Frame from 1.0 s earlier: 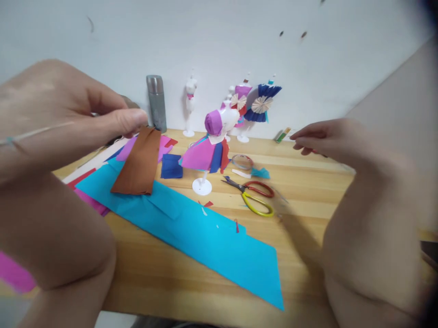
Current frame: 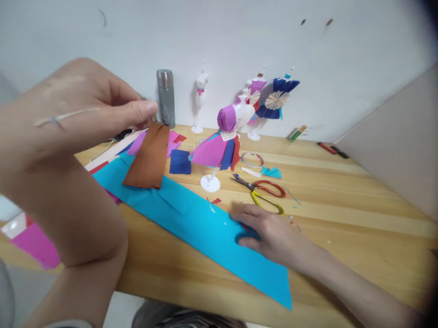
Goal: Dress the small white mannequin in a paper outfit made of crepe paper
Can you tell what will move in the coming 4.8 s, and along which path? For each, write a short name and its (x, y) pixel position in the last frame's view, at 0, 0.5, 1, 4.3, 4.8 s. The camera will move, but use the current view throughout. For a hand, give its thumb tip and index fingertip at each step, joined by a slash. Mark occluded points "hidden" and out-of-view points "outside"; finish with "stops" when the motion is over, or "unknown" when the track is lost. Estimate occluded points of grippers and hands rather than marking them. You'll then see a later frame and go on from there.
large turquoise crepe paper sheet: (198, 224) (181, 230) (183, 233) stops
small mannequin in purple top and multicolored skirt: (221, 145) (221, 145) (223, 147) (236, 132) (236, 132)
right hand: (240, 237)/(232, 226) (211, 245)/(206, 235) (205, 196)/(211, 201) (256, 177)/(271, 191) (270, 177)/(279, 192)

